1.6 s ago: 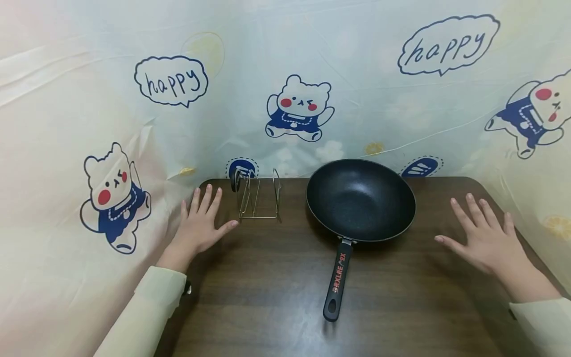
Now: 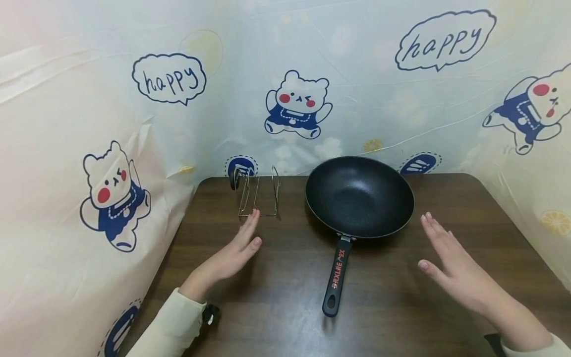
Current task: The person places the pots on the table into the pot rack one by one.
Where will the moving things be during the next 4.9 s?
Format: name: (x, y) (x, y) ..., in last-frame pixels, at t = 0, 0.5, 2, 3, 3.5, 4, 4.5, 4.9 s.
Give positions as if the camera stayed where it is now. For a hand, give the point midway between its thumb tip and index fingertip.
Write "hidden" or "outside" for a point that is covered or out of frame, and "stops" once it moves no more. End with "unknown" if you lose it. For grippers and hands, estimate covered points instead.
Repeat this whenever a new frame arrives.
left hand: (250, 224) (258, 232) (289, 257) (308, 269) (318, 274) (330, 281) (336, 288) (336, 287)
right hand: (413, 241) (407, 246) (372, 241) (349, 238) (337, 237) (331, 237) stops

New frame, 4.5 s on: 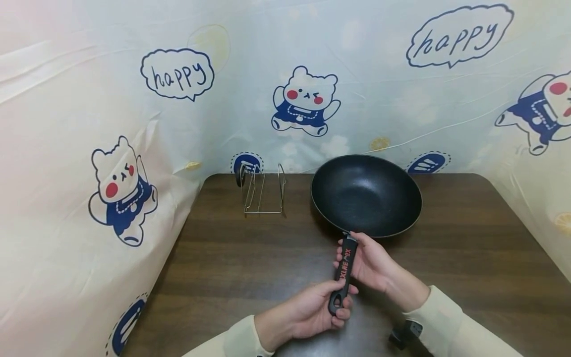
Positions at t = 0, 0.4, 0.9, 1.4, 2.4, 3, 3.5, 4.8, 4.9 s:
black wok with long handle: (365, 201) (365, 201) (365, 201) (362, 197) (343, 177) (323, 166) (311, 153) (263, 128) (264, 130)
left hand: (343, 287) (343, 287) (342, 291) (342, 299) (334, 297) (318, 288) (306, 278) (272, 261) (271, 262)
right hand: (336, 238) (336, 239) (336, 240) (335, 239) (323, 231) (310, 230) (299, 223) (260, 209) (259, 210)

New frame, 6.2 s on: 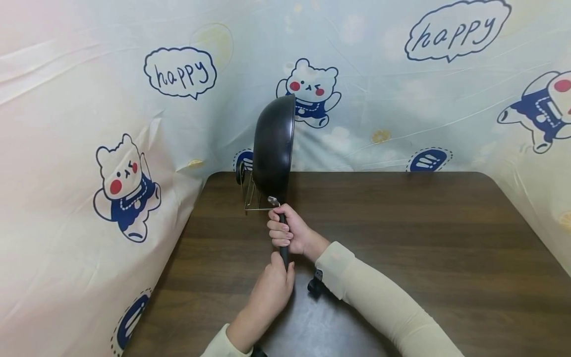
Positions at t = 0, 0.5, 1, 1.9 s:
right hand: (268, 216) (266, 219) (266, 218) (286, 224)

